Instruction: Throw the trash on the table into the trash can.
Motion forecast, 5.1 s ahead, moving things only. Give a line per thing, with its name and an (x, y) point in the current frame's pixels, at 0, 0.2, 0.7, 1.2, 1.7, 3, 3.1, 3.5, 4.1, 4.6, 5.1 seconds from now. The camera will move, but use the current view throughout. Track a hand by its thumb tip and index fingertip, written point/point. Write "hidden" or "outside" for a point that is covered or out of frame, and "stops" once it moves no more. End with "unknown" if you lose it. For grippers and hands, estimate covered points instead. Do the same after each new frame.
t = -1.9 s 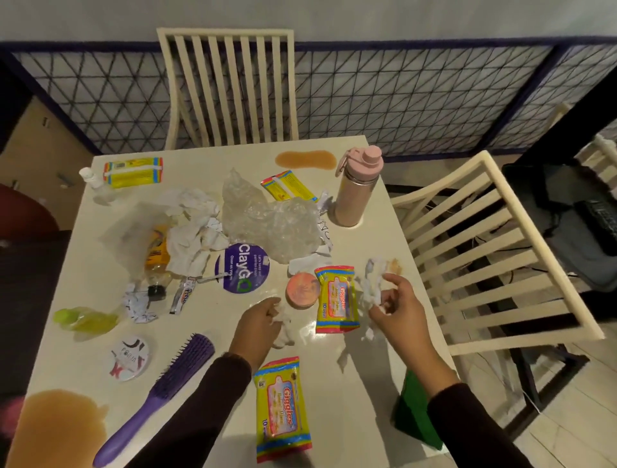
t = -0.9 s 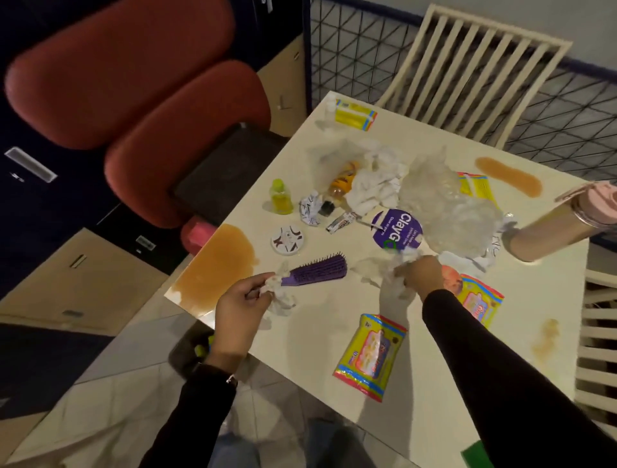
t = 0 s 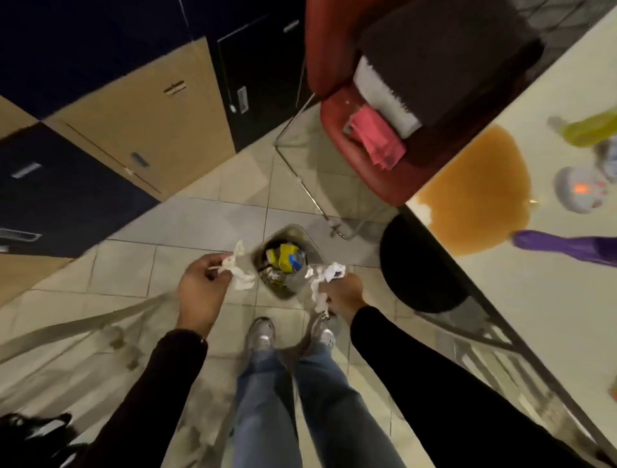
crumpled white paper scrap: (325, 278) (300, 265) (296, 259) hidden hidden hidden hidden hidden hidden hidden hidden
small crumpled white tissue: (238, 268) (248, 263) (285, 266) hidden hidden hidden hidden hidden hidden hidden hidden
large clear plastic bag with paper slip: outside outside outside outside outside outside outside outside outside outside (319, 241)
small crumpled clear plastic bag: outside outside outside outside outside outside outside outside outside (326, 180) (219, 259)
left hand: (227, 273)/(230, 259) (240, 267)/(243, 257) (275, 281)/(282, 268) (443, 295)/(475, 295) outside outside outside outside outside (456, 306)/(503, 280) (217, 289)/(223, 278)
right hand: (316, 291)/(323, 289) (295, 271)/(300, 270) (310, 277)/(307, 271) (534, 311)/(523, 290) outside outside outside outside outside outside (350, 264)/(340, 253)

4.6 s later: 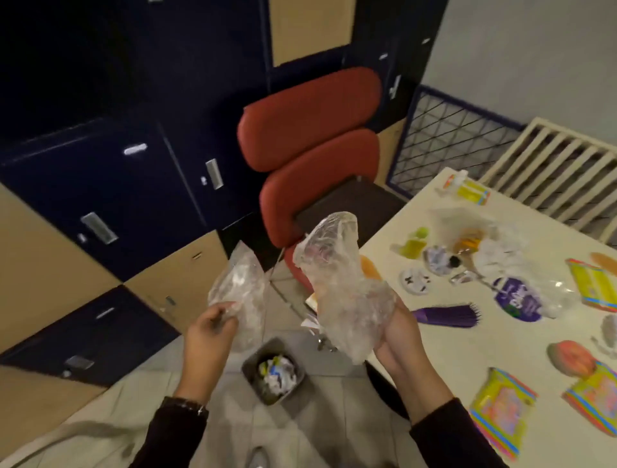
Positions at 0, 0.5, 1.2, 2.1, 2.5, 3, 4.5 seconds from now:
large clear plastic bag with paper slip: (344, 288) (270, 338) (273, 368) hidden hidden hidden hidden
small crumpled clear plastic bag: (239, 291) (205, 357) (261, 376) hidden hidden hidden hidden
clear plastic container: (551, 291) (551, 291) (551, 291) (551, 291) (551, 291) (551, 291) (575, 333)
crumpled paper ball with writing: (439, 260) (439, 260) (439, 260) (439, 260) (439, 260) (439, 260) (450, 279)
left hand: (238, 315)/(242, 303) (194, 362)/(198, 356) (267, 378)/(265, 375) (362, 331)/(375, 330) (500, 345)/(520, 350) (474, 290)/(483, 283) (447, 283)/(443, 267)
right hand: (369, 287)/(360, 278) (284, 348)/(275, 340) (275, 385)/(275, 383) (424, 361)/(419, 357) (578, 396)/(576, 392) (585, 371)/(586, 361) (594, 347)/(608, 349)

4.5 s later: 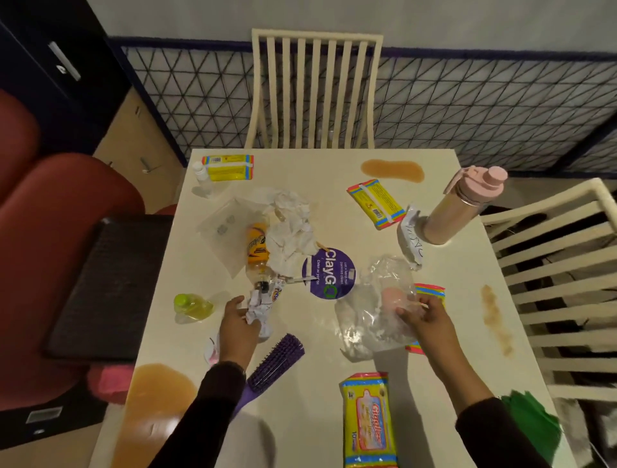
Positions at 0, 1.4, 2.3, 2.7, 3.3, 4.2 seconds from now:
clear plastic container: (378, 307) (313, 440) outside outside outside hidden
crumpled paper ball with writing: (258, 309) outside outside outside outside hidden
plastic bottle with orange label: (257, 251) outside outside outside outside hidden
left hand: (255, 323)/(243, 302) outside outside outside outside outside
right hand: (397, 308)/(408, 297) (341, 436)/(331, 419) outside outside outside outside

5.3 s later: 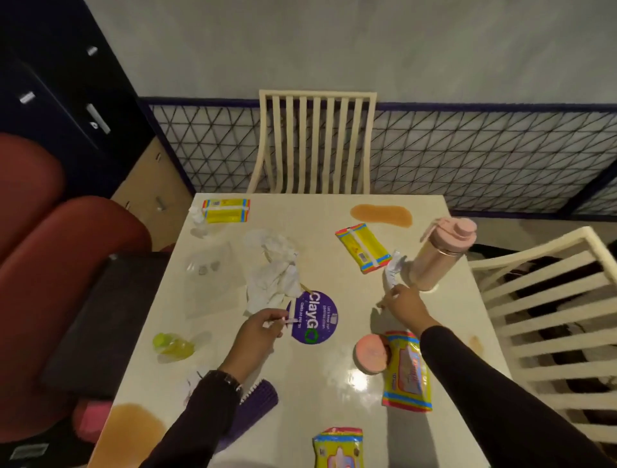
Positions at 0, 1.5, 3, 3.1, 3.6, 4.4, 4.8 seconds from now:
flat clear plastic pouch: (212, 277) outside outside outside stops
long crumpled paper with writing: (394, 273) (250, 426) hidden hidden hidden hidden hidden
large crumpled white tissue: (267, 288) (267, 288) (267, 288) (267, 288) (267, 288) (267, 288) (283, 279)
left hand: (280, 321)/(289, 316) outside outside outside outside (254, 382)/(265, 360) (275, 296)/(273, 267)
right hand: (388, 298)/(388, 300) (273, 437)/(270, 408) outside outside outside (340, 408)/(333, 406) (354, 382)/(347, 377)

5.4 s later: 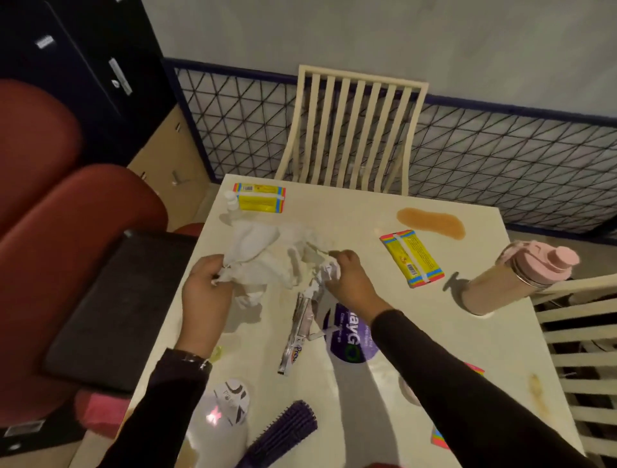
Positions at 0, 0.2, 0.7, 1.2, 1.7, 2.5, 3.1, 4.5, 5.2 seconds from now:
large crumpled white tissue: (256, 259) (231, 265) (320, 335) (298, 341) (258, 382) outside outside hidden hidden
silver sachet wrapper: (297, 333) (297, 333) (305, 311) (291, 308) (236, 334) outside outside hidden hidden
small crumpled paper with writing: (325, 267) (341, 285) (389, 340) (360, 305) (348, 315) outside outside hidden hidden
thin wooden stick: (340, 299) (340, 299) (340, 299) (331, 298) (328, 299) outside hidden hidden hidden
left hand: (228, 282)/(239, 262) (205, 286)/(214, 260) (313, 337)/(309, 343) (275, 335)/(288, 326) (217, 408)/(233, 381) outside outside outside (314, 268)/(312, 229)
right hand: (325, 280)/(329, 254) (318, 290)/(317, 288) (384, 338)/(385, 337) (359, 307)/(363, 307) (346, 322)/(356, 324) outside outside outside (406, 354)/(401, 348)

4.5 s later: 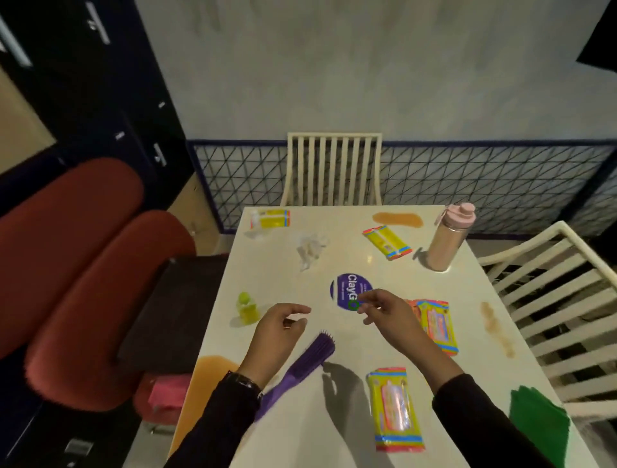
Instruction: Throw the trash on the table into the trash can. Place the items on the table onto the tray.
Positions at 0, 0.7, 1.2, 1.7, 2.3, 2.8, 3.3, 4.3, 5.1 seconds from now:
crumpled stained white tissue: (310, 250) (316, 240) (321, 260) (330, 344) outside outside outside hidden hidden
left hand: (303, 319)/(312, 312) (319, 251)/(314, 227) (320, 254)/(326, 251) (330, 351)/(338, 333) outside outside outside outside (379, 385)/(371, 373)
right hand: (364, 309)/(356, 303) (385, 278)/(380, 271) (390, 304)/(383, 301) (410, 387)/(402, 380) outside outside outside outside (479, 409)/(473, 402)

